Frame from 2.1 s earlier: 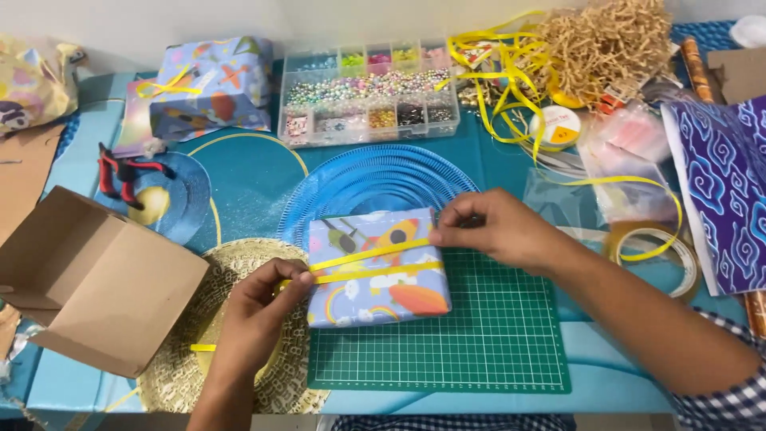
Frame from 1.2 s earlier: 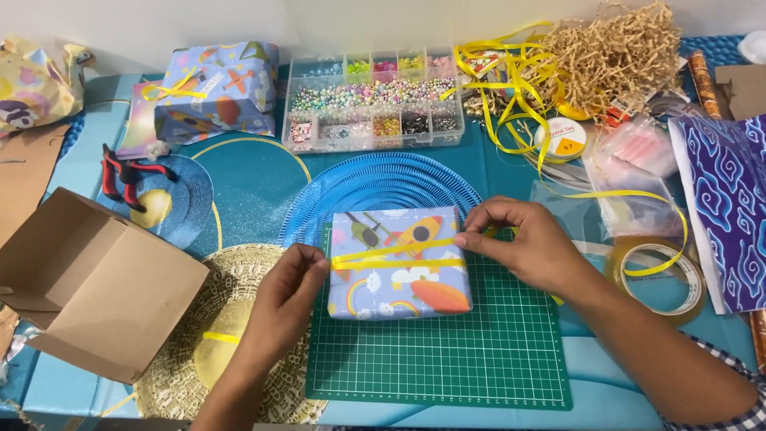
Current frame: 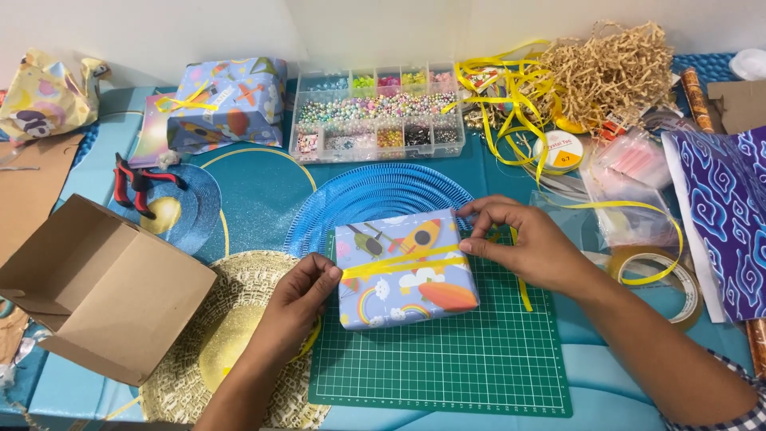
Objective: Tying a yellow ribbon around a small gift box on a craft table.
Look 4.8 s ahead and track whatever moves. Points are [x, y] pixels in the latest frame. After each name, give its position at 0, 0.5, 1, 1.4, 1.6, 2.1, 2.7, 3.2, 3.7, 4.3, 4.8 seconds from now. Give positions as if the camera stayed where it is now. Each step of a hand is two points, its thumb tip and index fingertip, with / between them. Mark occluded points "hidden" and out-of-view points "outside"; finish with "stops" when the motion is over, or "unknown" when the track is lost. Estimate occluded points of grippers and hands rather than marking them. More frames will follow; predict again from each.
small gift box in blue rocket-print paper: [405, 269] [406, 238] [407, 240] stops
length of yellow ribbon: [401, 262] [404, 229] [405, 230] [405, 232] [405, 233] [405, 234] [401, 237] [401, 238] [403, 237] stops
left hand: [334, 273]/[333, 285] [342, 230]/[346, 238] [342, 233]/[345, 242] [346, 235]/[341, 243] [347, 238]/[346, 239] [344, 244]/[356, 229] [342, 245]/[355, 226] [343, 248]/[350, 233] [343, 239]/[354, 235] [342, 243]/[353, 233] [351, 243]/[357, 234]
right hand: [465, 247]/[478, 246] [459, 220]/[469, 221] [466, 218]/[468, 218] [472, 222]/[474, 212] [469, 221]/[467, 204] [471, 221]/[460, 214] [447, 253]/[439, 227] [452, 255]/[446, 234] [452, 243]/[447, 234] [458, 241]/[453, 230] [465, 235]/[466, 224]

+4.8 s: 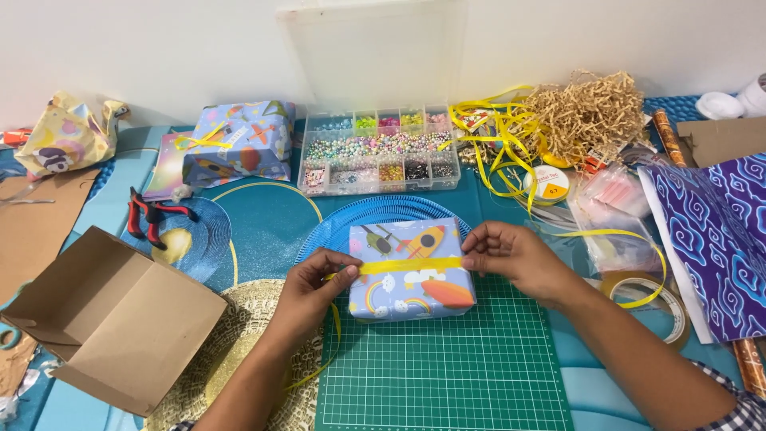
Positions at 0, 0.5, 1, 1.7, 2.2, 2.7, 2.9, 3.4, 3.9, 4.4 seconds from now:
length of yellow ribbon: [409, 265] [408, 261] [405, 261] [405, 259] [407, 257] [406, 256] [405, 255] [400, 241] [413, 254] [417, 255]
left hand: [356, 269]/[362, 261] [358, 270]/[363, 260] [343, 271]/[346, 271] [343, 269]/[349, 259] [353, 264]/[357, 260] [350, 258]/[350, 252] [348, 261]/[346, 250] [349, 266]/[353, 249] [348, 267]/[358, 245] [351, 267]/[362, 243]
right hand: [464, 261]/[464, 251] [462, 254]/[458, 245] [468, 245]/[448, 250] [470, 243]/[455, 238] [470, 248]/[454, 223] [470, 251]/[458, 235] [477, 241]/[457, 240] [459, 207]/[433, 210] [476, 244]/[467, 235] [490, 251]/[484, 248]

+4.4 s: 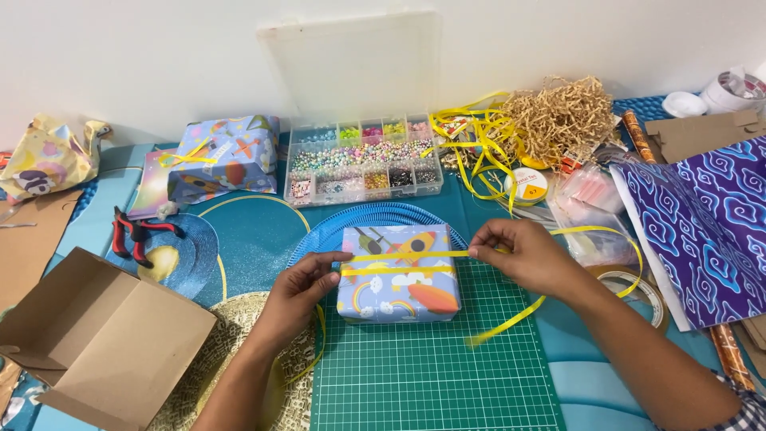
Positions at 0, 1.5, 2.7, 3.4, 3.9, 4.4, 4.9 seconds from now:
small gift box in blue rocket-print paper: [397, 273] [397, 273] [413, 274] [405, 269] [406, 270] [418, 271] [409, 275]
length of yellow ribbon: [405, 260] [395, 263] [408, 260] [391, 272] [404, 267] [405, 239] [432, 209]
left hand: [340, 275]/[350, 251] [350, 284]/[347, 242] [355, 293]/[344, 258] [357, 290]/[355, 286] [364, 307]/[347, 259] [386, 283]/[379, 273] [383, 248]/[389, 225]
right hand: [475, 252]/[469, 250] [451, 265]/[448, 229] [474, 236]/[457, 216] [420, 303]/[416, 292] [436, 266]/[430, 239] [458, 174]/[452, 169] [498, 118]/[476, 138]

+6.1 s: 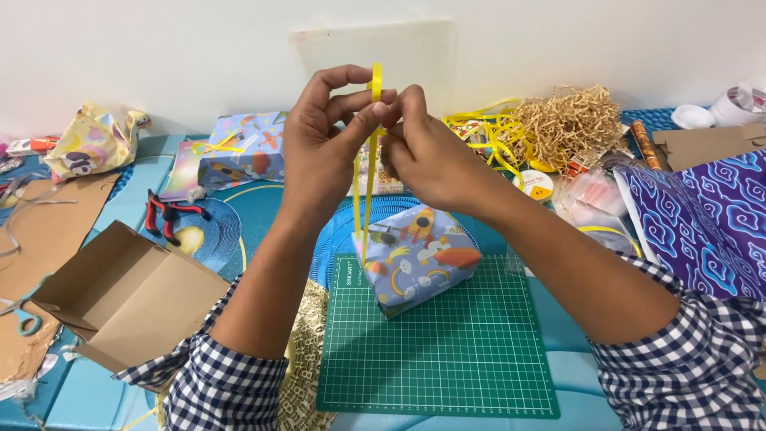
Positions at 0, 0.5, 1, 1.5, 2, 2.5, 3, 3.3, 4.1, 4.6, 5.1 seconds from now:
length of yellow ribbon: [373, 132] [393, 118] [393, 154] [394, 161] [396, 163] [403, 162] [405, 175] [414, 180] [417, 174] [415, 199] [424, 234]
left hand: [387, 106]/[370, 79] [407, 117]/[394, 87] [398, 137]/[388, 143] [372, 167]/[377, 175] [369, 158]/[380, 172] [396, 168]/[399, 195] [392, 166]/[399, 185] [391, 172]/[397, 191] [383, 167]/[388, 200] [367, 219]/[371, 216] [343, 249]/[351, 248]
right hand: [387, 138]/[395, 128] [378, 145]/[371, 146] [392, 133]/[391, 151] [391, 141]/[384, 156] [392, 145]/[384, 153] [395, 136]/[386, 144] [407, 158]/[401, 148] [431, 165]/[399, 178] [416, 141]/[397, 147] [481, 130]/[466, 152] [508, 180]/[503, 197]

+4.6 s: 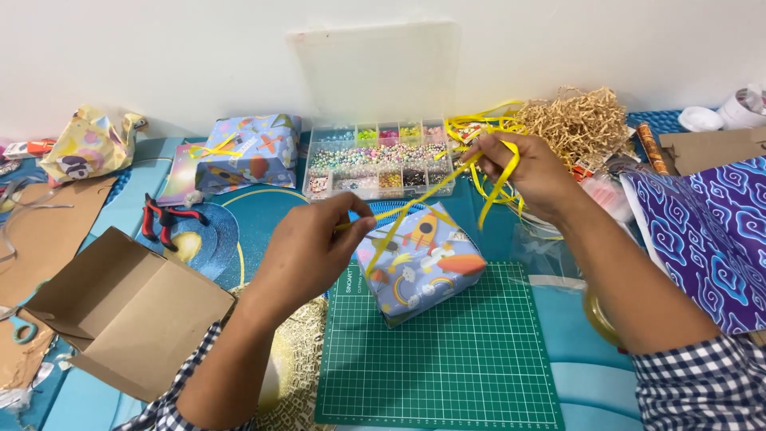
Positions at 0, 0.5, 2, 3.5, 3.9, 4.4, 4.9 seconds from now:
length of yellow ribbon: [414, 205] [424, 240] [414, 245] [405, 259] stops
left hand: [365, 226]/[369, 223] [340, 257]/[349, 256] [346, 242]/[356, 223] [358, 188]/[368, 190] [374, 202]/[381, 203] [380, 193]/[395, 203] [388, 178]/[388, 182]
right hand: [483, 134]/[467, 157] [510, 185]/[504, 202] [487, 240]/[481, 242] [399, 362]/[400, 369] [397, 370]/[405, 375] stops

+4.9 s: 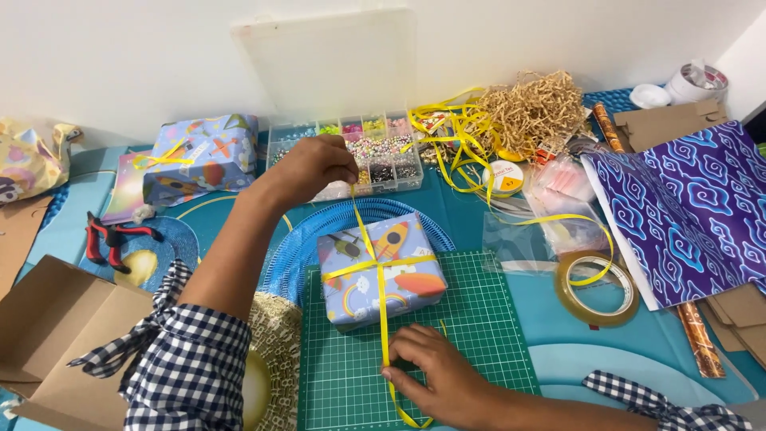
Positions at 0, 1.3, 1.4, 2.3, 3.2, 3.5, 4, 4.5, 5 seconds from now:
small gift box in blue rocket-print paper: [381, 269] [380, 272] [381, 274] [369, 246] [388, 259] [407, 294] [426, 332] [422, 357] [430, 338]
length of yellow ribbon: [377, 263] [378, 270] [379, 272] [359, 236] [385, 273] [400, 313] [415, 346] [415, 360] [423, 340]
left hand: [355, 175]/[356, 179] [366, 221]/[361, 232] [367, 218]/[361, 229] [348, 222]/[356, 216] [345, 220]/[353, 225] [370, 239]/[375, 243] [404, 257]/[406, 265] [417, 282]/[416, 288] [419, 273]/[419, 271]
right hand: [382, 371]/[392, 375] [389, 361]/[399, 358] [390, 360]/[400, 358] [426, 295]/[426, 293] [446, 263]/[432, 267] [447, 264]/[432, 268] [439, 278]/[425, 279] [416, 287]/[414, 283] [412, 277]/[409, 263]

